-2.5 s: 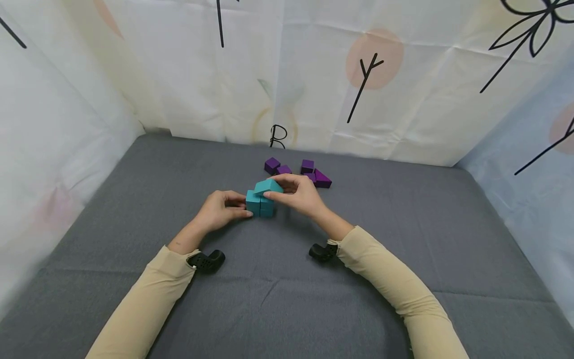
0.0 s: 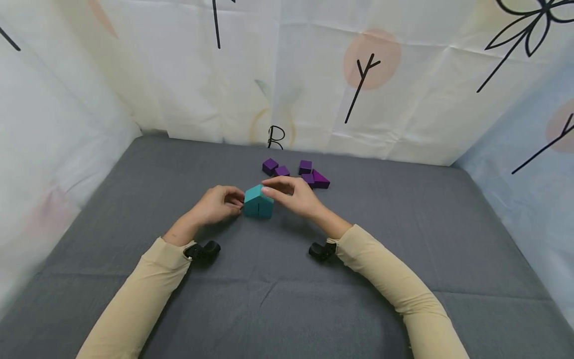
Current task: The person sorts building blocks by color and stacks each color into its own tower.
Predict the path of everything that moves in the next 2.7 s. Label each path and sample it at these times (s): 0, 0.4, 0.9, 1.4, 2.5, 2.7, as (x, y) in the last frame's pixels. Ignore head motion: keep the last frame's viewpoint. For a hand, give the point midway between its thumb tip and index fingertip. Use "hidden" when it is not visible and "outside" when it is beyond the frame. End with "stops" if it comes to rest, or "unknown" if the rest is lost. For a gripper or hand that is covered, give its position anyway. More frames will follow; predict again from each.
left hand: (241, 205) (242, 191) (248, 173) (255, 163) stops
right hand: (262, 188) (270, 179) (274, 164) (271, 159) (263, 161) (262, 159)

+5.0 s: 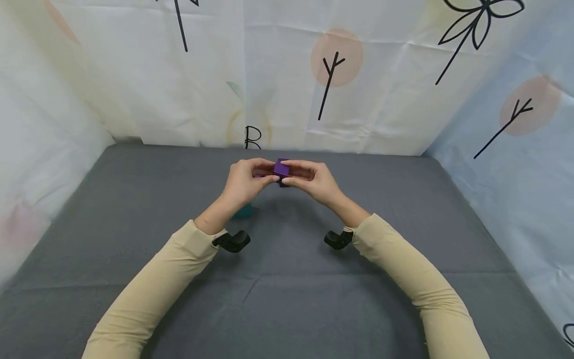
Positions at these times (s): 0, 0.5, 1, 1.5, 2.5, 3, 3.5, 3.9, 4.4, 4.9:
purple cube: (282, 172) (289, 184) (291, 195) (291, 200) (290, 201) stops
left hand: (276, 172) (283, 182) (287, 193) (287, 200) (286, 202) stops
right hand: (281, 172) (289, 184) (290, 194) (290, 201) (290, 196) (283, 177) (270, 169) (260, 169) (254, 172) (255, 176)

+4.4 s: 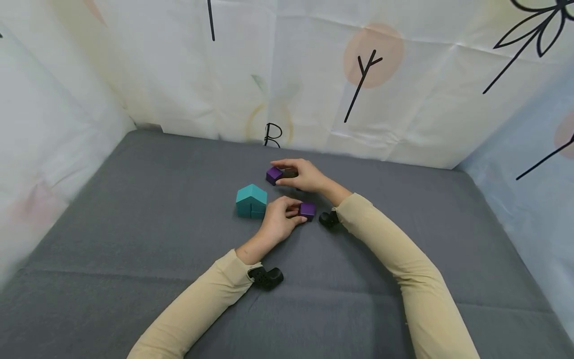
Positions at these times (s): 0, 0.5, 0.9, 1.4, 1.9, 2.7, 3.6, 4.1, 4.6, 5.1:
purple cube: (274, 176) (276, 179) (281, 176) (298, 178) (315, 188) (326, 201) (322, 212) stops
right hand: (273, 173) (274, 177) (280, 174) (297, 177) (314, 188) (325, 201) (320, 212) (321, 212) (323, 211) (322, 194)

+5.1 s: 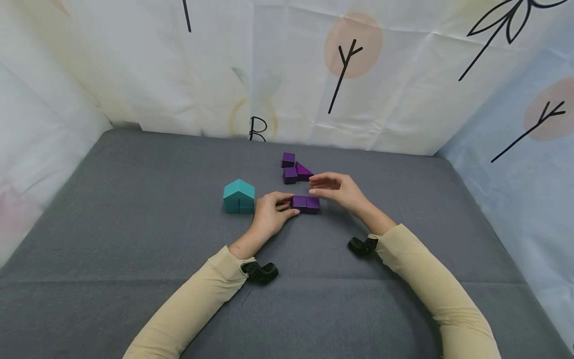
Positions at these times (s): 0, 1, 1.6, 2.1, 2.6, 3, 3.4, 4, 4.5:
purple cube: (290, 176) (290, 176) (290, 176) (296, 173) (303, 180) (304, 190) (303, 194) stops
right hand: (309, 186) (292, 172) (290, 174) (297, 171) (304, 179) (306, 187) stops

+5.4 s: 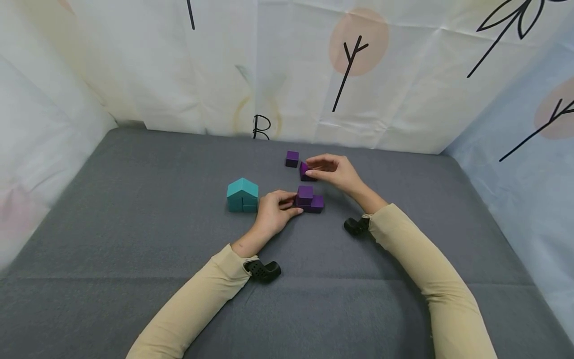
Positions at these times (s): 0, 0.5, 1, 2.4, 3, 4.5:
purple cube: (291, 159) (291, 159) (291, 159) (293, 156) (302, 158) (323, 187)
right hand: (307, 167) (303, 160) (296, 158) (293, 154) (302, 157) (324, 187)

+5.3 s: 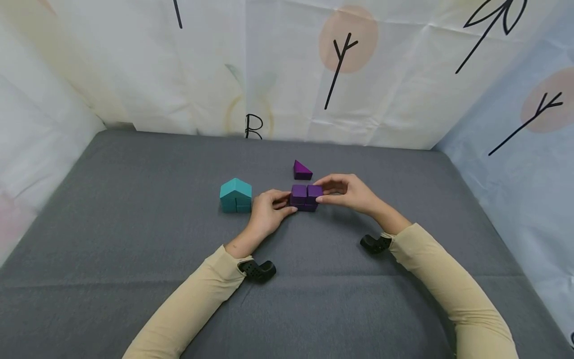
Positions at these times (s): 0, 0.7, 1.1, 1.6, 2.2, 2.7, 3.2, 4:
right hand: (315, 194) (314, 195) (314, 190) (314, 178) (307, 170) (297, 169) stops

